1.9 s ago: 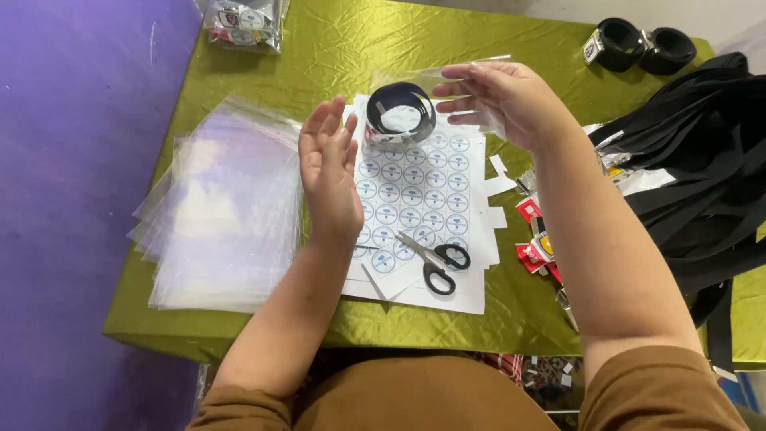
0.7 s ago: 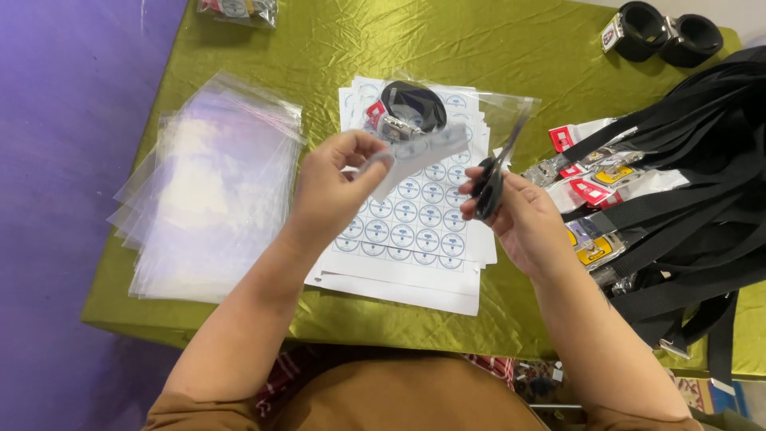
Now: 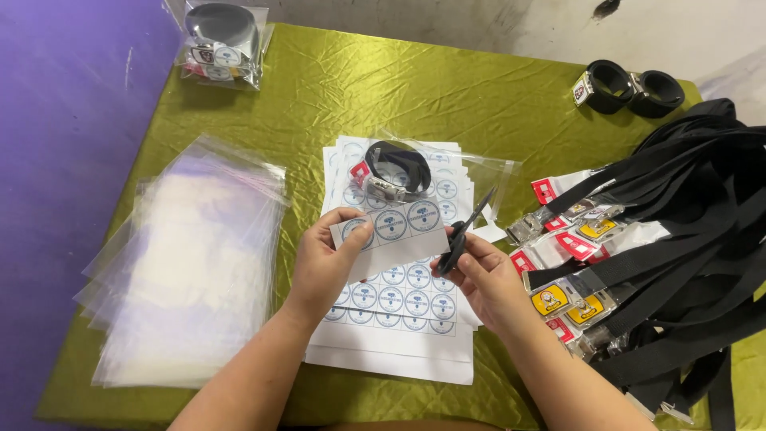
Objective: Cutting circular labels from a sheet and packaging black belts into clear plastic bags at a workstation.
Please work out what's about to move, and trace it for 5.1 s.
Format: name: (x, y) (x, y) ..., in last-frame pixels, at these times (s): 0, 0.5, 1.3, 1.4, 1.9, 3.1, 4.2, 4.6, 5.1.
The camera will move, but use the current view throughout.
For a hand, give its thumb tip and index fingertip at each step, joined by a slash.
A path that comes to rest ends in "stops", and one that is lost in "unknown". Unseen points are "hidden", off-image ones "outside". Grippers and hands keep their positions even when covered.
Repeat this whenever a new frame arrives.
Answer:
black-handled scissors: (464, 232) (500, 234) (406, 290) (414, 290) (417, 295) (416, 294) (408, 289) stops
paper strip of round blue labels: (390, 237) (423, 242) (363, 229) (372, 232) (386, 245) (388, 248) (379, 243) stops
left hand: (361, 227)/(360, 224) (364, 287)/(398, 213) (367, 237)/(358, 220) (376, 244)/(371, 227) (394, 264)/(362, 231) (400, 267)/(366, 236) (389, 262)/(358, 226) (395, 264)/(363, 229) (402, 267)/(373, 228)
right hand: (457, 260)/(446, 230) (464, 253)/(471, 241) (415, 328)/(388, 302) (422, 325)/(394, 297) (411, 333)/(395, 299) (403, 331)/(393, 297) (395, 315)/(400, 310) stops

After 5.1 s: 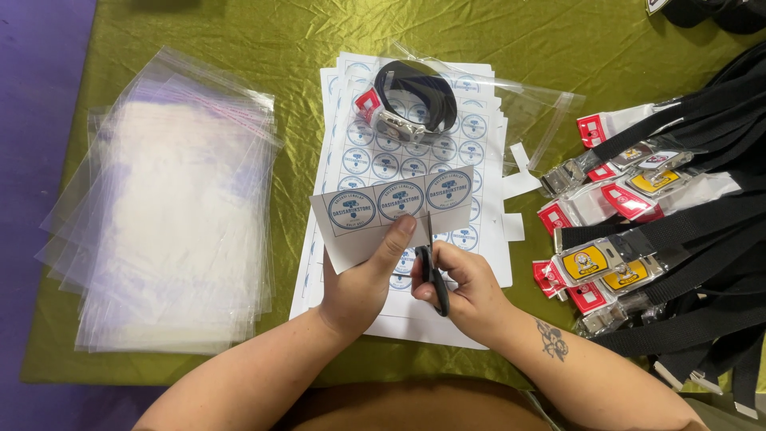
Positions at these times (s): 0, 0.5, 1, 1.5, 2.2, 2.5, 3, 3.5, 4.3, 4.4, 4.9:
black-handled scissors: (431, 263) (432, 260) (434, 262) (437, 259) (439, 259) (440, 258) (443, 260) (445, 259) (457, 268) (463, 273) (470, 279)
paper strip of round blue labels: (396, 214) (397, 214) (401, 217) (406, 221) (408, 223) (408, 222) (411, 226) (416, 228) (409, 239) (416, 256) (420, 273)
left hand: (423, 233)/(388, 182) (422, 230)/(385, 181) (428, 239)/(388, 185) (431, 247)/(386, 191) (435, 251)/(381, 194) (438, 251)/(384, 196) (440, 252)/(386, 202) (423, 251)/(386, 186) (396, 205)/(394, 187) (416, 235)/(425, 221) (421, 256)/(444, 224)
right hand: (411, 288)/(416, 279) (413, 287)/(419, 281) (415, 286)/(419, 277) (417, 287)/(420, 277) (418, 285)/(419, 278) (419, 284)/(420, 278) (424, 282)/(428, 278) (420, 282)/(429, 278) (447, 286)/(471, 290) (454, 297)/(473, 296) (466, 307)/(481, 306)

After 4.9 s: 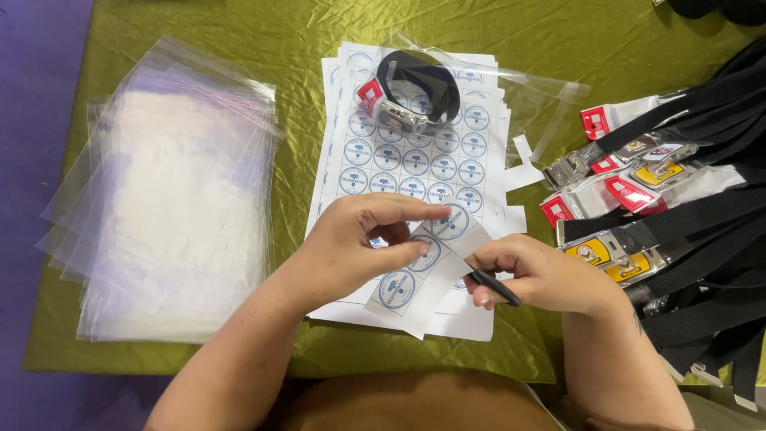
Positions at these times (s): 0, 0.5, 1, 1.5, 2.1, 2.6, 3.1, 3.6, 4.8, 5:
black-handled scissors: (474, 272) (471, 269) (468, 264) (541, 201) (485, 220) (444, 264) stops
paper strip of round blue labels: (424, 266) (424, 265) (424, 267) (392, 298) stops
single round blue label: hidden hidden (452, 221) (425, 195) (399, 194) (402, 210) (410, 217) stops
left hand: (425, 248)/(449, 216) (425, 252)/(451, 218) (426, 251)/(451, 214) (418, 201)/(395, 165) (405, 190)/(400, 185) (409, 204)/(401, 211) (419, 210)/(408, 216) (425, 213)/(417, 218) (422, 214)/(411, 216) (422, 214)/(410, 217)
right hand: (470, 300)/(484, 299) (469, 299)/(479, 300) (468, 298)/(473, 301) (479, 232)/(497, 211) (442, 243)/(450, 230) (439, 300)/(420, 273) (437, 300)/(421, 272) (441, 303)/(425, 272) (437, 299)/(431, 279) (433, 296)/(431, 280)

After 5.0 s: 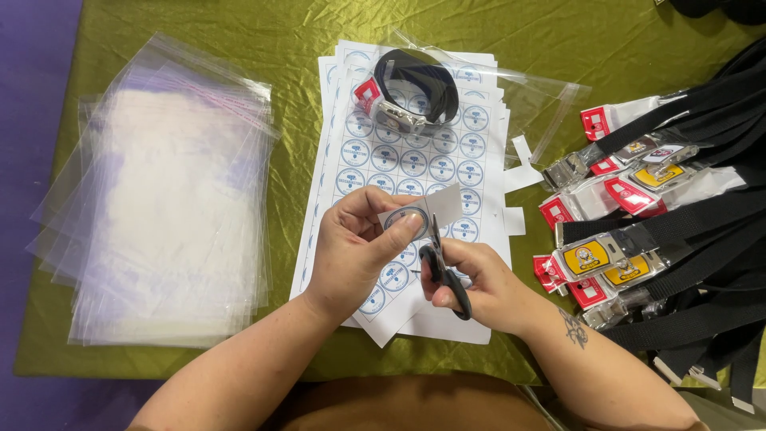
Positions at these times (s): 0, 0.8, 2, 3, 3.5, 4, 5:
black-handled scissors: (439, 263) (438, 256) (437, 257) (511, 212) (529, 198) (534, 186) (430, 239)
single round blue label: (405, 223) (404, 222) (405, 229) (415, 227) (417, 216) (402, 190) (448, 217)
left hand: (417, 218)/(406, 220) (415, 221)/(406, 219) (420, 220)/(413, 223) (431, 225)/(423, 225) (430, 222)/(426, 213) (407, 206)/(396, 179) (420, 201)/(427, 202)
right hand: (429, 300)/(427, 284) (423, 289)/(430, 283) (419, 285)/(430, 279) (454, 243)/(471, 216) (525, 231)/(539, 213) (530, 212)/(551, 184) (467, 220)/(458, 230)

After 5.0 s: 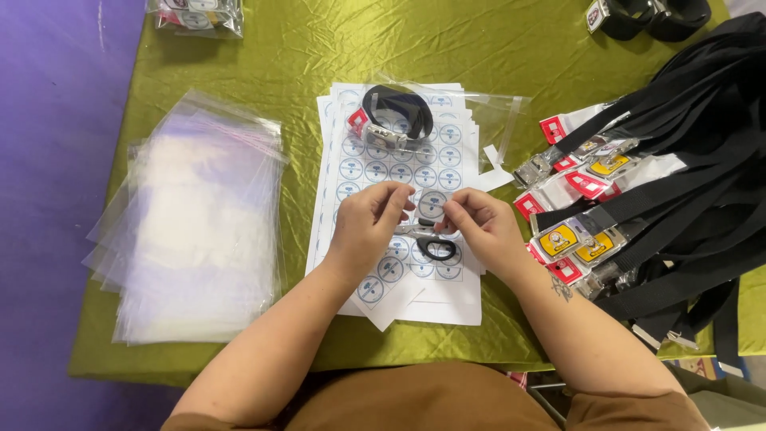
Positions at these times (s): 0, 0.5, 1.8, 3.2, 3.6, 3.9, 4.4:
single round blue label: (432, 206) (473, 180) (426, 131) (393, 142) (397, 145) hidden hidden
left hand: (405, 188)/(412, 193) (423, 202)/(419, 193) (402, 197)/(373, 145) (405, 194)/(375, 149) stops
right hand: (447, 205)/(441, 216) (486, 189)/(487, 179) (440, 135)/(436, 127) (411, 145)/(401, 132) (414, 144)/(410, 139) (412, 147)/(413, 144) (414, 145)/(417, 140)

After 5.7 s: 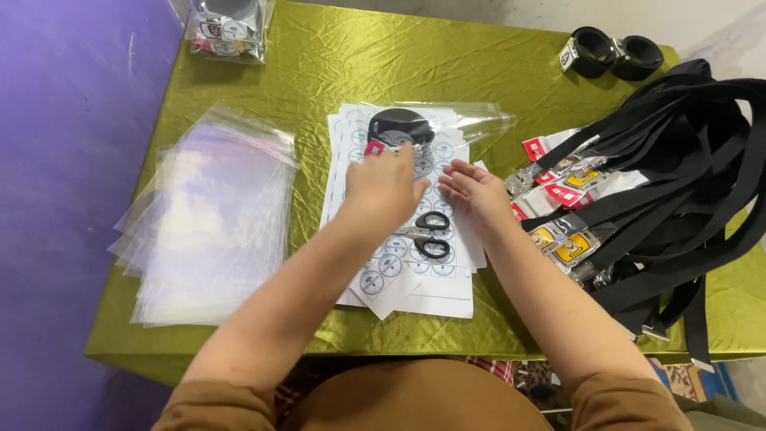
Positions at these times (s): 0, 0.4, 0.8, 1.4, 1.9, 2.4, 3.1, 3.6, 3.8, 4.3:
coiled black belt with buckle: (400, 133) (403, 137) (388, 147) (388, 171) (389, 169) (396, 160) (408, 179) (406, 180) stops
clear plastic bag: (436, 135) (435, 132) (415, 134) (396, 141) (395, 141) (403, 121) (418, 139) stops
left hand: (421, 185)/(404, 153) (416, 96)/(410, 104) (396, 113)/(389, 115) (367, 130)/(363, 135) (352, 133)/(350, 132) (355, 117)/(355, 109) (365, 140)/(363, 139) (360, 139)/(357, 141) (358, 142)/(356, 130) (363, 148)/(366, 135)
right hand: (451, 177)/(452, 163) (433, 150)/(433, 156) (431, 146)/(432, 151) (423, 142)/(431, 139) (433, 146)/(440, 139) (443, 134)/(445, 122) (465, 154)/(467, 141) (463, 155)/(464, 143) stops

